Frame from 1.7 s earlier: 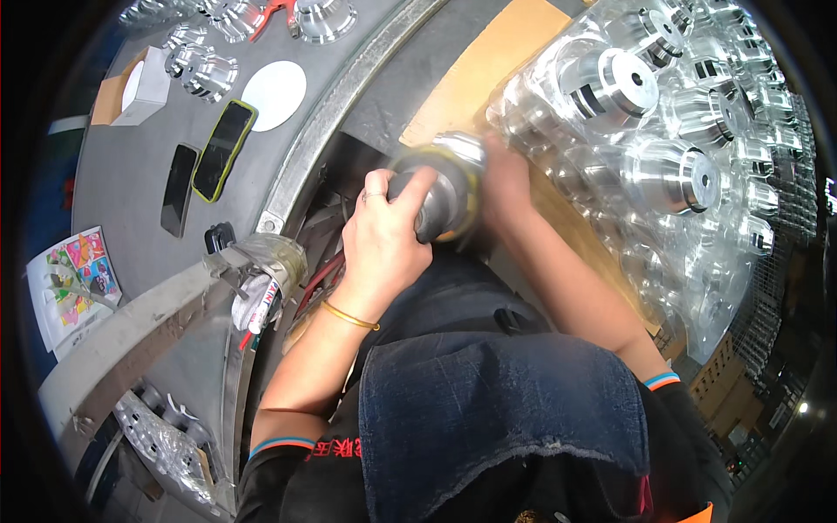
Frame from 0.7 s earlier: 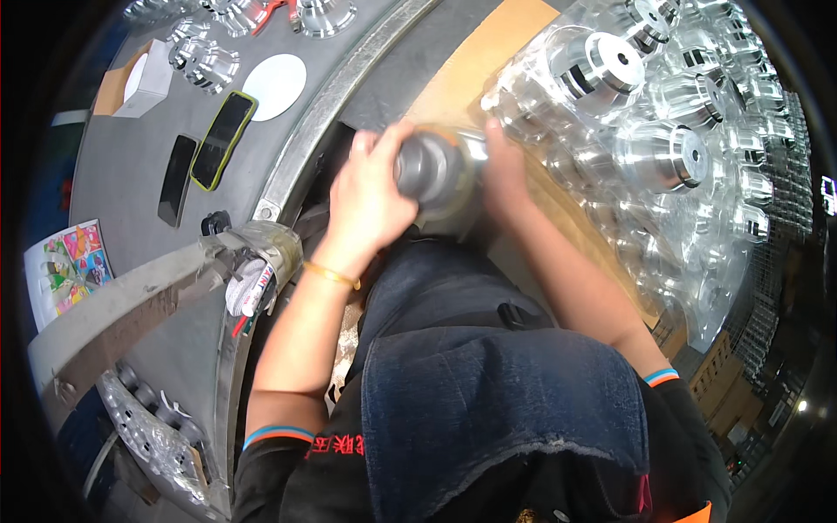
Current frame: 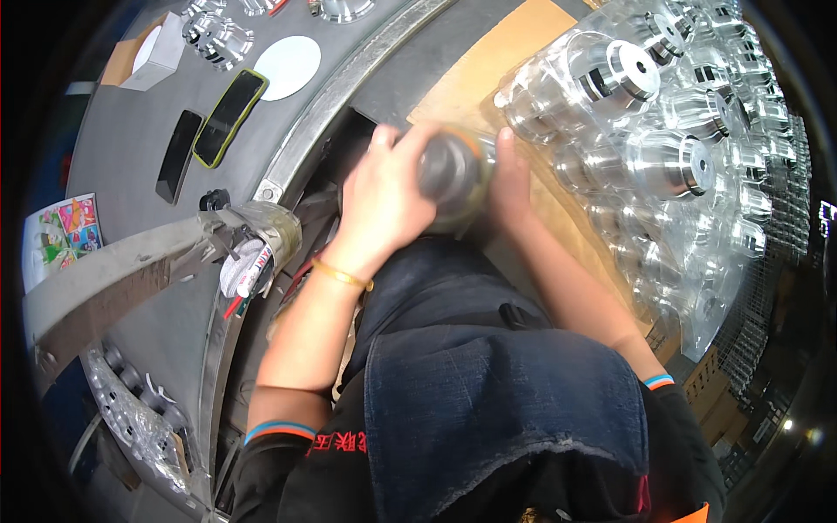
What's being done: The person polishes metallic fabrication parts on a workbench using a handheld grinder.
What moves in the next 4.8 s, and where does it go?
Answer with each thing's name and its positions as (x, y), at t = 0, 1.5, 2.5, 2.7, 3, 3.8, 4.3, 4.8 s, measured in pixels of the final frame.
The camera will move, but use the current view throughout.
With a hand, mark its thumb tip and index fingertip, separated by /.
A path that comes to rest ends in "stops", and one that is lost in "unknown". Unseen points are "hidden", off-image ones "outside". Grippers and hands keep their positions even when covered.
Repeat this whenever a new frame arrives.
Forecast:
handheld grinder with yellow disc: (449, 177) (446, 160) (381, 150) (400, 83) (447, 42) (508, 39) stops
shiny metal cup housing: (484, 154) (488, 160) (442, 157) (471, 131) (554, 125) (599, 146) (648, 196) (701, 220)
shiny metal cup housing: (745, 239) (745, 239) (745, 239) (745, 239) (745, 239) (745, 239) (745, 239) (768, 224)
left hand: (412, 192)/(430, 132) (407, 170)/(434, 114) (378, 183)/(365, 120) (411, 103)/(388, 50) (443, 65)/(430, 7) (689, 253)/(706, 127) (676, 252)/(714, 239) (744, 251)/(767, 232)
right hand: (500, 129)/(471, 141) (511, 123)/(483, 124) (484, 127)/(450, 129) (546, 126)/(496, 106) (684, 161)/(624, 103) (678, 254)/(678, 207) (702, 355)/(703, 333) (686, 380)/(687, 363)

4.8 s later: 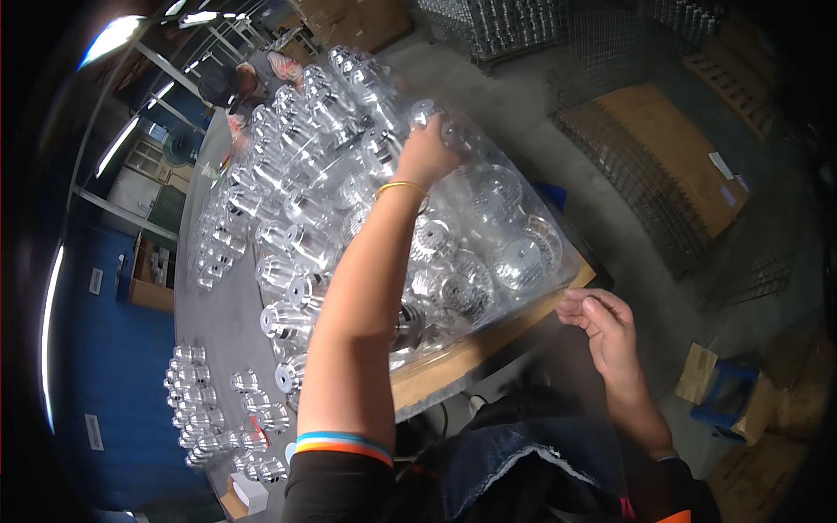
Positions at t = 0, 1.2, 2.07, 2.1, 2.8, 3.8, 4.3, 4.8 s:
shiny metal cup housing: (429, 122) (360, 367) (338, 403) (339, 403) (342, 395) (305, 383) stops
left hand: (469, 158)/(443, 115) (280, 369)/(301, 323) (271, 401)/(282, 356) (272, 403)/(281, 357) (270, 396)/(282, 352) (304, 427)/(260, 364) (309, 428)/(254, 373) (314, 428)/(252, 375)
right hand: (589, 300)/(570, 294) (381, 420)/(376, 410) (360, 430)/(344, 387) (365, 413)/(346, 375) (362, 432)/(348, 431) (344, 422)/(322, 389) (338, 413)/(319, 394) (351, 403)/(328, 385)

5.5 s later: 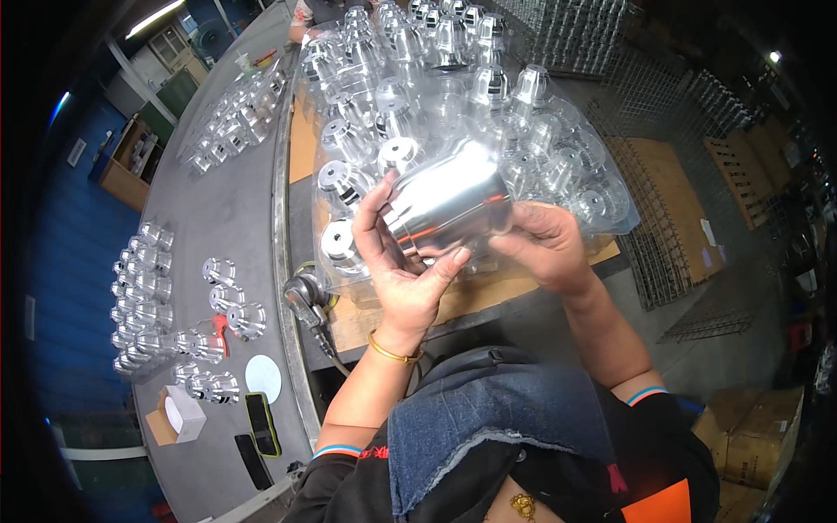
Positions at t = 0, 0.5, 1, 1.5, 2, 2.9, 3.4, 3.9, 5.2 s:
shiny metal cup housing: (446, 203) (448, 206) (449, 206) (458, 213) (458, 202) (443, 212) (431, 213) (403, 218) (380, 328)
left hand: (470, 254)/(378, 183) (471, 264)/(389, 206) (475, 256)/(395, 185) (493, 271)/(414, 187) (465, 250)/(409, 183) (461, 264)/(395, 188) (456, 270)/(386, 189) (428, 271)/(341, 208) (327, 298)/(294, 279)
right hand: (496, 240)/(481, 224) (497, 239)/(484, 218) (502, 230)/(489, 206) (506, 225)/(488, 205) (505, 228)/(491, 206) (498, 233)/(490, 204) (485, 238)/(480, 214) (459, 240)/(454, 225) (421, 317)/(411, 312)

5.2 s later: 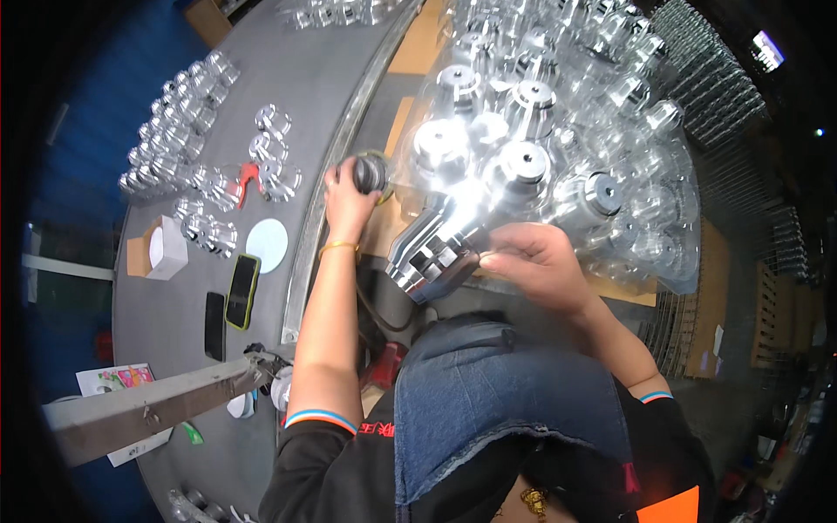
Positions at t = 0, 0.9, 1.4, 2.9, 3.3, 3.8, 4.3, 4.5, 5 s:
handheld grinder with yellow disc: (368, 175) (410, 271) (418, 263) hidden (366, 183) stops
shiny metal cup housing: (441, 248) (431, 249) (435, 245) (408, 256) (399, 243) (383, 241) (394, 272) stops
left hand: (376, 194)/(352, 159) (395, 298)/(403, 251) (397, 280)/(413, 237) unknown
right hand: (491, 260)/(482, 250) (441, 262)/(440, 250) (450, 262)/(444, 254) (438, 273)/(434, 261) (436, 266)/(426, 249) (419, 276)/(409, 260) (437, 221)/(417, 236) (434, 232)/(406, 245) (434, 242)/(405, 248)

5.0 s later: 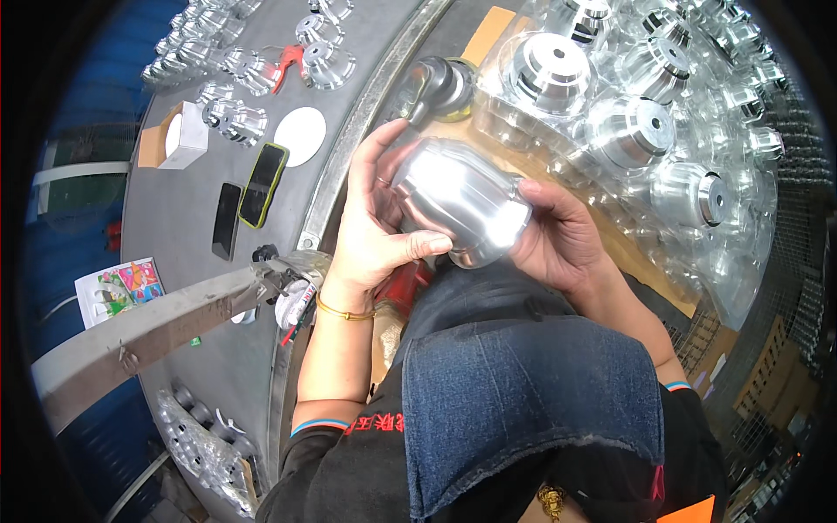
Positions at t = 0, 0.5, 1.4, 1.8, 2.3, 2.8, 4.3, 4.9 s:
handheld grinder with yellow disc: (438, 88) (438, 88) (417, 114) (427, 212) (453, 202) (442, 185) (478, 188) (482, 185)
shiny metal cup housing: (459, 201) (477, 196) (495, 187) (478, 172) (471, 160) (491, 172) (487, 149) (482, 154)
left hand: (458, 250)/(393, 119) (432, 146)/(416, 86) (407, 139)/(384, 87) (405, 244)/(401, 177) (425, 227)/(434, 160) (414, 207)/(424, 146) (438, 208)/(462, 142) (441, 207)/(465, 145)
right hand: (520, 179)/(479, 174) (528, 177)/(477, 172) (536, 171)/(500, 161) (502, 166)/(478, 156) (488, 177)/(465, 174) (509, 175)/(486, 165) (497, 164)/(473, 161) (497, 166)/(476, 162)

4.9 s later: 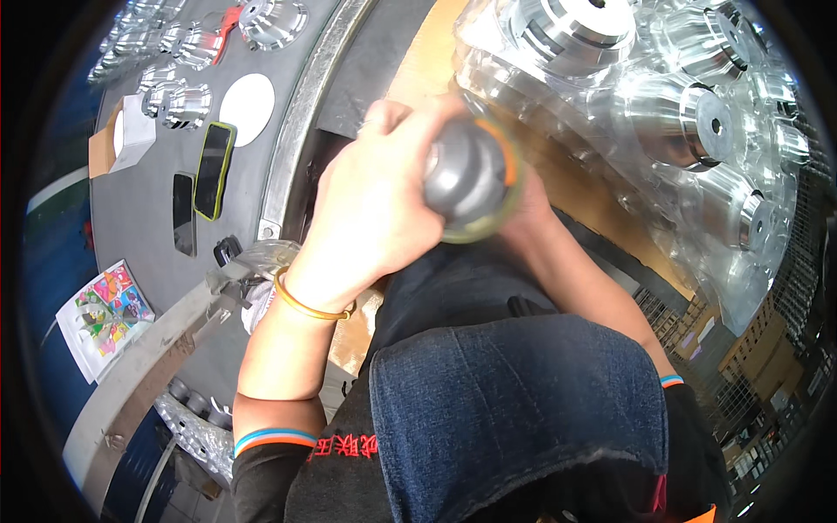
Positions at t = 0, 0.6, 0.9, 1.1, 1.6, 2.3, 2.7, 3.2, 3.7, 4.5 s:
handheld grinder with yellow disc: (468, 174) (410, 164) (418, 170) (403, 154) (408, 184) (403, 211) (415, 157) (409, 197) (410, 206) (417, 209)
shiny metal cup housing: (469, 116) (464, 121) (451, 114) (451, 117) (445, 128) (453, 130) (454, 129) (455, 128) (457, 136) (459, 136)
left hand: (414, 199)/(444, 115) (374, 194)/(387, 117) (380, 201)/(396, 123) (368, 177)/(380, 100) (372, 215)/(384, 150) (381, 235)/(391, 178) (371, 175)/(383, 109) (383, 229)/(374, 166) (389, 237)/(379, 175) (390, 241)/(386, 181)
right hand: (488, 132)/(460, 126) (475, 104)/(456, 103) (468, 98)/(456, 97) (458, 99)/(447, 102) (459, 95)/(442, 102) (458, 91)/(439, 102) (455, 105)/(439, 113) (466, 93)/(440, 106) stops

